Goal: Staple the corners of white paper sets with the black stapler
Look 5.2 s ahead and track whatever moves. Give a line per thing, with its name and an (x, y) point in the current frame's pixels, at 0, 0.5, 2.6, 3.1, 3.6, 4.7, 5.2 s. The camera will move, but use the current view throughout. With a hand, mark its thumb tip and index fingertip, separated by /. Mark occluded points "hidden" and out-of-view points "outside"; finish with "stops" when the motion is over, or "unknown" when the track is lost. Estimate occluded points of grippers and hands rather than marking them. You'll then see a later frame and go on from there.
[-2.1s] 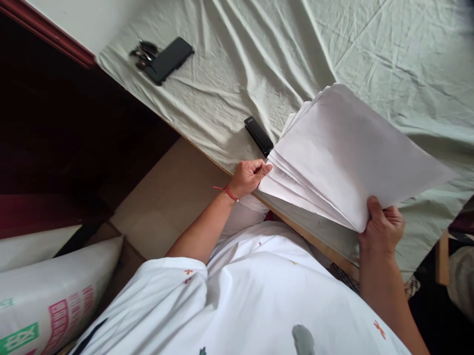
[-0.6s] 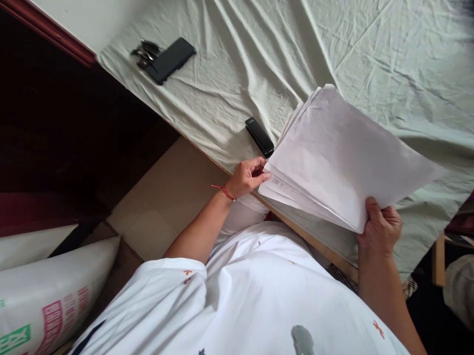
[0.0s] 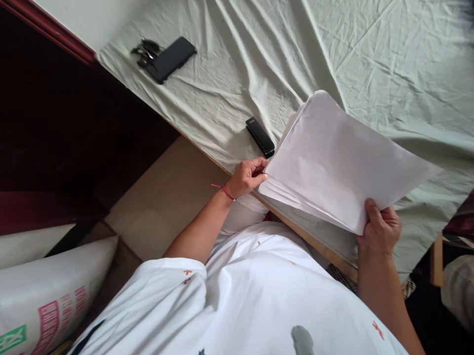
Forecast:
stack of white paper sheets: (341, 162) (340, 164) (357, 171) (346, 199) (356, 174) (343, 173) (343, 169)
left hand: (272, 177)/(268, 175) (269, 174)/(271, 173) (285, 172)/(282, 174) (284, 183)/(286, 177) unknown

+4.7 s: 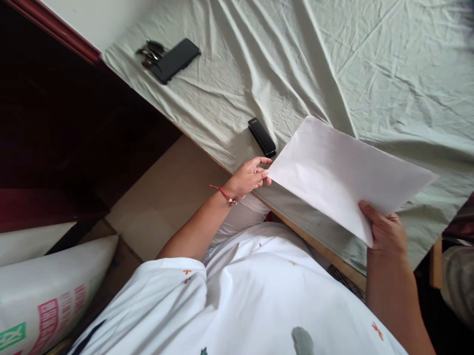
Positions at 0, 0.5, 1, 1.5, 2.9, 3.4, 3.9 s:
left hand: (273, 172)/(273, 165) (254, 157)/(259, 154) (256, 158)/(269, 144) (256, 157)/(271, 147) unknown
right hand: (359, 203)/(367, 199) (352, 195)/(360, 193) (346, 197)/(353, 197) (343, 198)/(351, 197) (350, 203)/(357, 203) (351, 203)/(357, 203) (356, 205)/(364, 203)

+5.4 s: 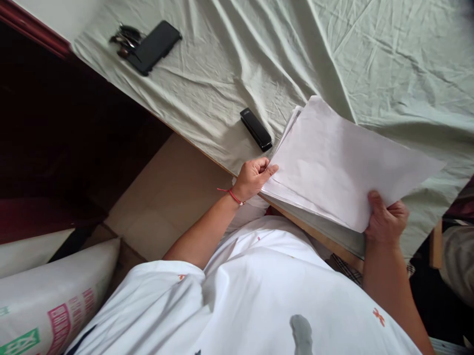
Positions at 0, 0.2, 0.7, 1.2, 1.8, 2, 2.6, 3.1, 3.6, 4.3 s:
stack of white paper sheets: (343, 164) (345, 164) (351, 162) (354, 161) (356, 159) (356, 159) (351, 162) (350, 161) (355, 161) (356, 159)
left hand: (281, 166)/(267, 176) (283, 172)/(273, 175) (283, 170)/(272, 175) (284, 171)/(271, 176) (282, 169)/(269, 177) (273, 159)/(266, 175) (276, 159)/(268, 171) (280, 163)/(267, 174) (278, 162)/(263, 177) (281, 173)/(275, 173)
right hand: (371, 192)/(373, 190) (373, 191)/(376, 188) (376, 190)/(379, 188) (378, 190)/(381, 187) (379, 190)/(382, 187) (379, 190)/(381, 188) (379, 193)/(379, 190) (380, 193)/(381, 189) stops

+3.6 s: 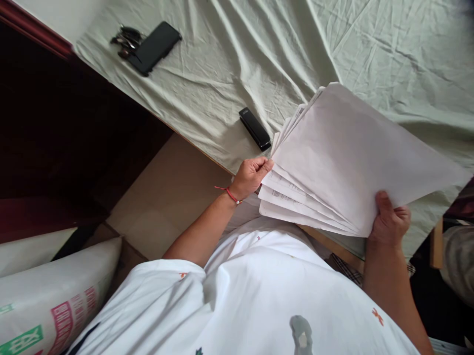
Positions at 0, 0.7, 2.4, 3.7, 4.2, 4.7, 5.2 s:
stack of white paper sheets: (353, 160) (355, 158) (360, 188) (351, 186) (353, 157) (354, 145) (357, 152)
left hand: (277, 161)/(262, 176) (279, 172)/(274, 172) (280, 177)/(282, 161) (276, 175)/(279, 174) (273, 161)/(258, 169) (268, 162)/(265, 168) (277, 167)/(269, 171)
right hand: (380, 192)/(381, 188) (382, 192)/(382, 188) (375, 202)/(391, 196) unknown

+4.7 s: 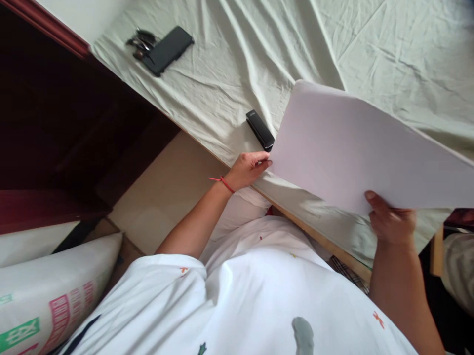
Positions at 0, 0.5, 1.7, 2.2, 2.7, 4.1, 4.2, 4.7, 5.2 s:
stack of white paper sheets: (357, 150) (360, 156) (348, 160) (340, 162) (337, 166) (347, 172) (344, 173) (343, 170) (345, 168)
left hand: (273, 163)/(269, 169) (282, 168)/(273, 172) (254, 148)/(256, 153) (262, 146)/(270, 133) (256, 148)/(271, 135) (271, 161)/(280, 162) (273, 163)/(278, 165) (279, 164)/(273, 170) (282, 164)/(270, 172)

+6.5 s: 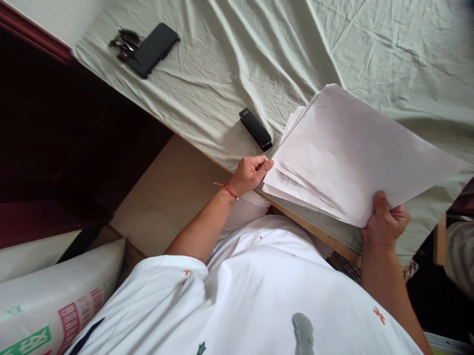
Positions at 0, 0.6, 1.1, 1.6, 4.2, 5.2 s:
stack of white paper sheets: (355, 156) (350, 161) (348, 161) (350, 158) (357, 184) (357, 149)
left hand: (279, 163)/(262, 175) (280, 164)/(269, 169) (281, 163)/(265, 170) (278, 158)/(261, 172) (283, 177)/(287, 170) (275, 158)/(276, 163)

